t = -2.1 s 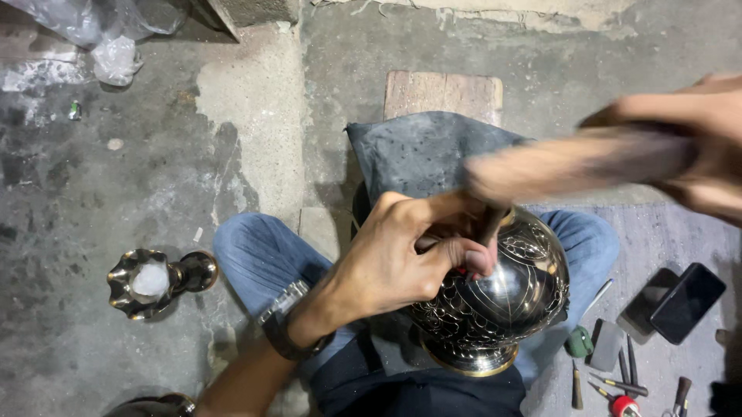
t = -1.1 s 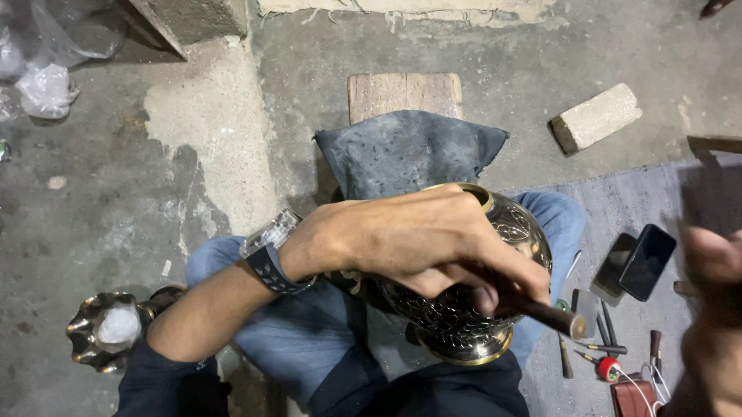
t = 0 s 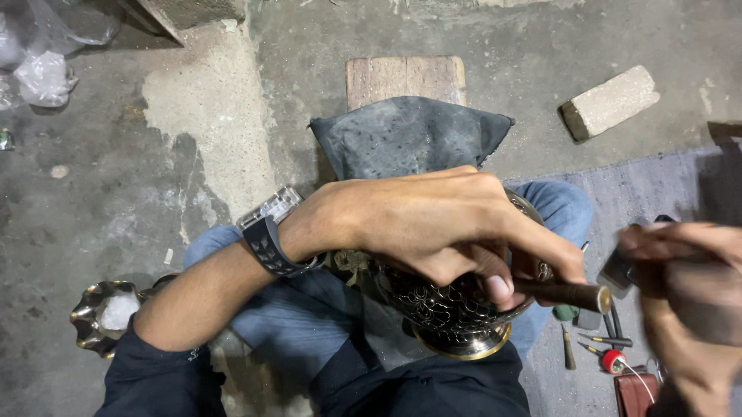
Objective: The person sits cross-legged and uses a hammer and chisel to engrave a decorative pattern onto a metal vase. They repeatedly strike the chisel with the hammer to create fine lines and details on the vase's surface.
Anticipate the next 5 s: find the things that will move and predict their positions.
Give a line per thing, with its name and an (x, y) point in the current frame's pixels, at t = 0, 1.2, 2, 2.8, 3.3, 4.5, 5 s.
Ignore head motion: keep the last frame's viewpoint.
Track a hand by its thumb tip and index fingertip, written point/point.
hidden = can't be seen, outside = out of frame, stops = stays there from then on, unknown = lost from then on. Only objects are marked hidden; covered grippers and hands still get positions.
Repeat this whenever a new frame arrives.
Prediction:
wooden striking stick (hammer): (701, 290) (584, 141) (364, 109) (567, 153) (731, 219) (704, 289) (706, 202)
engraving chisel: (556, 292) (420, 229) (424, 241) (498, 238) (543, 281) (574, 308) (459, 230)
left hand: (508, 305)/(570, 301) (448, 245)/(436, 226) (456, 248)/(435, 235) (477, 251)/(507, 224) (483, 285)/(542, 286) (495, 292)/(569, 310) (465, 242)/(484, 222)
right hand: (638, 254)/(654, 238) (572, 178)/(587, 130) (482, 111)/(432, 101) (606, 139)/(580, 109) (651, 226)/(661, 220) (674, 239)/(680, 242) (613, 199)/(629, 177)

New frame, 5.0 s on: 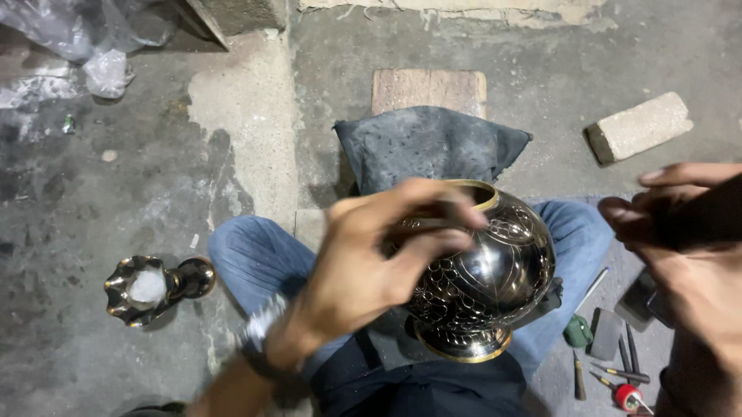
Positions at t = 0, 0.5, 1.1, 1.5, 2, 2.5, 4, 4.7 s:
wooden striking stick (hammer): (701, 218) (631, 66) (413, 171) (487, 151) (617, 182) (708, 311) (641, 178) (404, 73)
engraving chisel: (446, 218) (417, 235) (432, 233) (456, 229) (506, 241) (550, 315) (453, 257) (431, 272)
left hand: (452, 230)/(469, 212) (449, 249)/(428, 231) (458, 244)/(448, 235) (457, 245)/(465, 233) (467, 269)/(503, 243) (472, 286)/(563, 302) (468, 278)/(470, 253) (467, 280)/(446, 277)
right hand: (610, 210)/(627, 190) (528, 131)/(545, 87) (520, 109)/(447, 103) (576, 125)/(498, 92) (620, 212)/(609, 168) (627, 289)/(663, 263) (648, 228)/(615, 179) (613, 87)/(603, 69)

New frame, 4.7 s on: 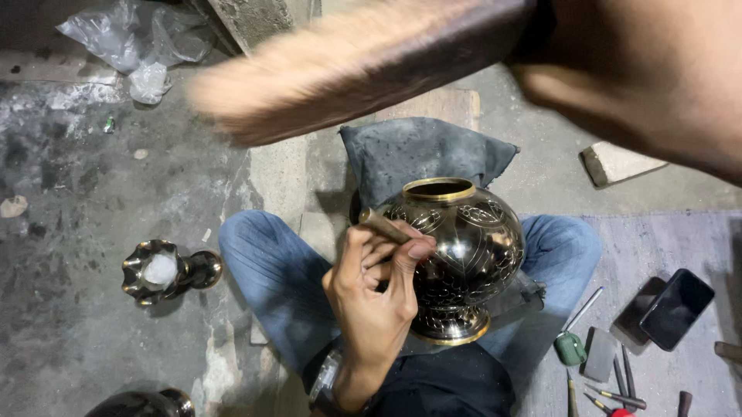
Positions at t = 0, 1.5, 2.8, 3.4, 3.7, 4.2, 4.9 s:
wooden striking stick (hammer): (371, 64) (653, 118) (670, 278) (680, 219) (553, 170) (356, 133) (584, 196)
engraving chisel: (392, 231) (486, 230) (530, 270) (399, 226) (402, 240) (409, 236) (483, 225)
left hand: (421, 238)/(405, 236) (447, 236)/(484, 214) (489, 269)/(550, 267) (415, 236)/(417, 216) (424, 252)/(417, 246) (421, 244)/(422, 234) (446, 248)/(483, 219)
right hand: (528, 76)/(522, 64) (559, 180)/(547, 149) (598, 260)/(622, 219) (595, 212)/(616, 192) (547, 197)/(546, 138) (479, 128)/(398, 94) (597, 197)/(564, 152)

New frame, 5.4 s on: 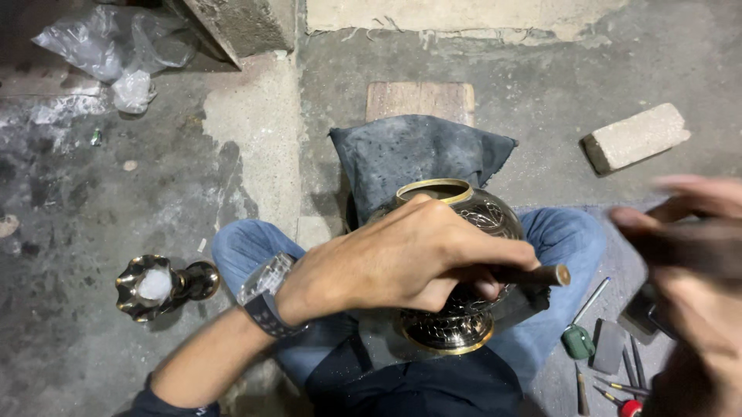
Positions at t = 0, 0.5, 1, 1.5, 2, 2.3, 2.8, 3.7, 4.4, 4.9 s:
wooden striking stick (hammer): (701, 246) (643, 284) (684, 296) (661, 252) (607, 167) (469, 197) (523, 135) (630, 321) (687, 313) (681, 238)
engraving chisel: (531, 276) (551, 300) (555, 307) (476, 246) (423, 266) (422, 266) (456, 252) (556, 323) (570, 318) (469, 247)
left hand: (466, 277)/(540, 266) (472, 286)/(565, 288) (477, 282)/(579, 286) (466, 253)/(506, 226) (443, 275)/(432, 258) (440, 270)/(434, 261) (446, 262)/(460, 247) (488, 304)/(572, 306) (513, 306)/(590, 309) (471, 264)/(493, 243)
right hand: (615, 239)/(653, 179) (596, 253)/(625, 250) (612, 266)/(642, 251) (598, 260)/(625, 246) (599, 184)/(606, 121) (567, 166)/(477, 124) (612, 165)/(542, 110) (610, 258)/(628, 261) (612, 276)/(634, 279) (613, 251)/(627, 230)

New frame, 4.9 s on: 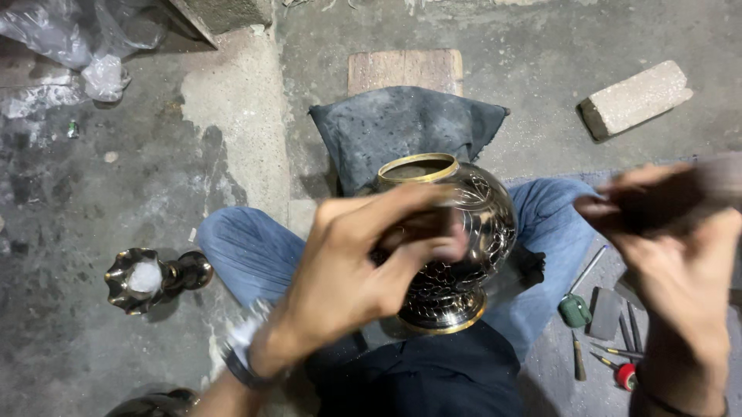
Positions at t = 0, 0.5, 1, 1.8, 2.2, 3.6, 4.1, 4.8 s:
wooden striking stick (hammer): (678, 199) (543, 112) (478, 204) (719, 116) (625, 255) (624, 185) (634, 137) (600, 11)
engraving chisel: (446, 220) (420, 254) (452, 255) (513, 257) (548, 289) (412, 140) (489, 150) (456, 141)
left hand: (449, 239)/(471, 215) (441, 259)/(426, 241) (440, 257)/(450, 250) (464, 279)/(502, 241) (457, 283)/(542, 270) (414, 170)/(428, 128) (467, 179)/(500, 148) (437, 169)/(461, 133)
right hand: (606, 217)/(621, 194) (579, 124)/(556, 82) (551, 158)/(484, 108) (650, 194)/(598, 132) (614, 235)/(639, 201) (559, 187)/(578, 184) (590, 159)/(585, 163) (525, 86)/(547, 57)

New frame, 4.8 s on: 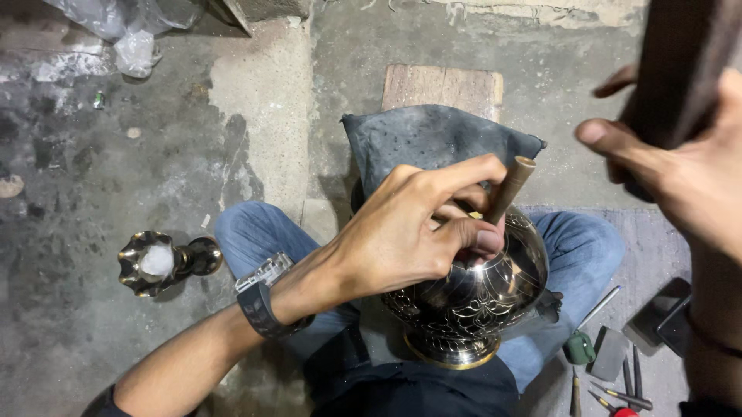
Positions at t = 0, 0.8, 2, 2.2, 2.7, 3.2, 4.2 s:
wooden striking stick (hammer): (678, 75) (553, 147) (642, 148) (612, 181) (658, 216) (665, 77) (449, 115)
engraving chisel: (504, 199) (510, 210) (509, 211) (534, 219) (546, 233) (497, 210) (427, 219)
left hand: (480, 224)/(512, 192) (484, 234)/(514, 192) (499, 239)/(522, 206) (506, 249)/(541, 233) (508, 259)/(559, 243) (485, 236)/(506, 215) (451, 245)/(438, 228)
right hand: (580, 140)/(608, 112) (572, 186)/(560, 116) (570, 209)/(596, 160) (557, 231)/(581, 199) (621, 226)/(644, 174) (581, 168)/(594, 89) (522, 125)/(492, 64)

